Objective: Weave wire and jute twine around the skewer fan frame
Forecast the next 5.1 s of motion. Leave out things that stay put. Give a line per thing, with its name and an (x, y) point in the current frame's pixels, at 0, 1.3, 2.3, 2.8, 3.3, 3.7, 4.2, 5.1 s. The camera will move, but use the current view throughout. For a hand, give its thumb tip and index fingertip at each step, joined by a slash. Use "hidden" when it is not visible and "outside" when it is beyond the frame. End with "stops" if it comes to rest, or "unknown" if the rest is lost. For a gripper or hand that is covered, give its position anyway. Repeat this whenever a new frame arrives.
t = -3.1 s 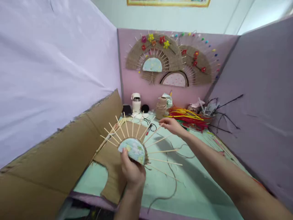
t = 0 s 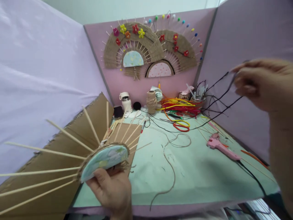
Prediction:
semicircular fan frame with wooden skewers: (103, 159) (122, 146) (121, 146) (122, 146) (133, 136) (151, 133) (159, 142) (159, 130)
long black cord: (201, 125) (199, 136) (183, 144) (179, 142) (189, 142) (183, 144) (205, 146) (199, 147)
left hand: (98, 166)/(88, 160) (118, 152)/(112, 148) (116, 152)/(109, 147) (118, 152)/(113, 148) (130, 140)/(127, 138) (147, 130)/(147, 129) (157, 141)/(147, 124) (155, 138)/(153, 129)
right hand: (237, 68)/(226, 71) (210, 71)/(211, 75) (170, 127)/(168, 127) (169, 148)/(170, 149) (196, 110)/(199, 111) (171, 128)/(170, 128) (169, 132)/(166, 133) (167, 132)/(164, 131)

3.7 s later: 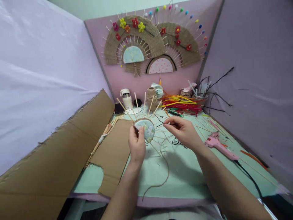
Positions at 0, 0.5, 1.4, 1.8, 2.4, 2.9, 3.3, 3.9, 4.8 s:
semicircular fan frame with wooden skewers: (146, 129) (152, 138) (153, 126) (152, 129) (153, 131) (148, 133) (152, 132) (151, 133) (152, 140)
long black cord: (176, 141) (197, 143) (191, 144) (191, 144) (192, 143) (173, 140) (181, 144) (173, 147) (162, 152)
pink hot glue gun: (219, 146) (219, 146) (219, 146) (219, 146) (219, 146) (219, 146) (218, 142) (222, 135) (181, 142)
left hand: (142, 126)/(142, 125) (150, 137)/(141, 120) (149, 134)/(147, 126) (149, 136)/(155, 130) (150, 137)/(156, 127) (143, 135)/(146, 125) (146, 132)/(150, 123) (146, 135)/(150, 125) (149, 140)/(156, 130)
right hand: (165, 125)/(164, 125) (161, 129)/(160, 130) (160, 129)/(158, 128) (159, 129)/(157, 129) (159, 130)/(156, 129) (169, 144)/(174, 130) (216, 144)/(220, 142) (221, 142)/(204, 134) (188, 147)/(175, 147)

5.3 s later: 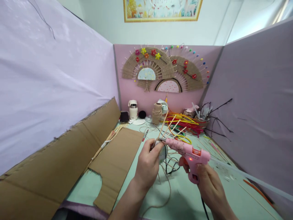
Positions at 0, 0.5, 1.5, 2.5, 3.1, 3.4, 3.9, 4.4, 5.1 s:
semicircular fan frame with wooden skewers: (162, 152) (162, 152) (162, 152) (163, 152) (163, 151) (164, 152) (161, 146) (166, 147) (158, 145)
long black cord: (171, 164) (172, 165) (172, 165) (173, 165) (173, 165) (173, 164) (184, 160) (179, 162) (195, 163)
pink hot glue gun: (192, 155) (192, 155) (192, 155) (192, 155) (193, 155) (200, 157) (224, 162) (228, 171) (228, 171)
left hand: (158, 151)/(166, 142) (158, 151)/(166, 143) (158, 152)/(166, 143) (158, 152)/(167, 143) (159, 152)/(166, 143) (158, 152)/(167, 142) (155, 146)/(161, 137) (159, 147)/(167, 138) (152, 147)/(156, 137)
right hand: (195, 162)/(182, 162) (196, 162)/(183, 164) (196, 162)/(183, 164) (196, 162)/(184, 165) (197, 162)/(184, 165) (203, 165)/(189, 166) (223, 163)/(223, 161) (194, 157)/(192, 153) (166, 140)/(164, 140)

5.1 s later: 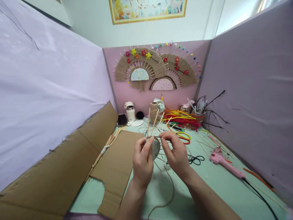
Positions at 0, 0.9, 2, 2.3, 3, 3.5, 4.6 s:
long black cord: (192, 159) (195, 160) (196, 159) (196, 159) (194, 159) (195, 159) (175, 155)
left hand: (150, 148)/(153, 137) (152, 149)/(150, 138) (153, 150)/(153, 139) (153, 150)/(153, 139) (153, 151)/(150, 142) (153, 151)/(149, 141) (144, 152)/(149, 143)
right hand: (163, 139)/(161, 140) (159, 139)/(157, 141) (162, 139)/(161, 141) (163, 138)/(162, 140) (161, 148)/(158, 139) (164, 148)/(161, 140) (176, 155)/(174, 156)

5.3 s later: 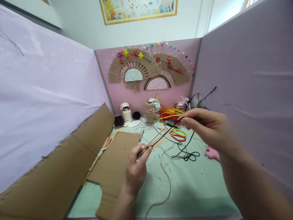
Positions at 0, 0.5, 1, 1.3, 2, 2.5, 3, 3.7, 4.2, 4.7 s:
long black cord: (187, 153) (185, 155) (187, 154) (187, 155) (187, 154) (190, 156) (186, 157) (166, 166) (185, 157) (185, 157)
left hand: (145, 155)/(152, 147) (141, 156)/(147, 147) (142, 154)/(148, 147) (142, 155)/(148, 147) (141, 155)/(147, 147) (140, 152)/(144, 143) (139, 152)/(137, 149) (142, 153)/(132, 149) unknown
right hand: (183, 120)/(181, 121) (179, 126)/(180, 131) (180, 119)/(179, 123) (181, 119)/(179, 123) (176, 122)/(176, 126) (161, 147)/(161, 152) (158, 154)/(158, 160) (169, 155)/(167, 147) (152, 163)/(146, 150) (155, 166)/(148, 156)

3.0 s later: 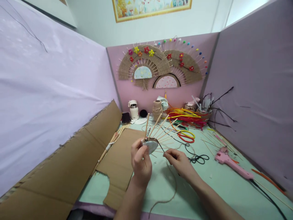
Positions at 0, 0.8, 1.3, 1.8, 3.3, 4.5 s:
semicircular fan frame with wooden skewers: (151, 145) (152, 144) (156, 146) (158, 147) (152, 147) (151, 145)
long black cord: (195, 158) (175, 165) (196, 158) (196, 158) (184, 157) (200, 150)
right hand: (165, 153)/(165, 158) (178, 154)/(176, 146) (160, 160)/(155, 147) (163, 164)/(157, 153) (175, 150)/(174, 150) (195, 109)/(195, 107)

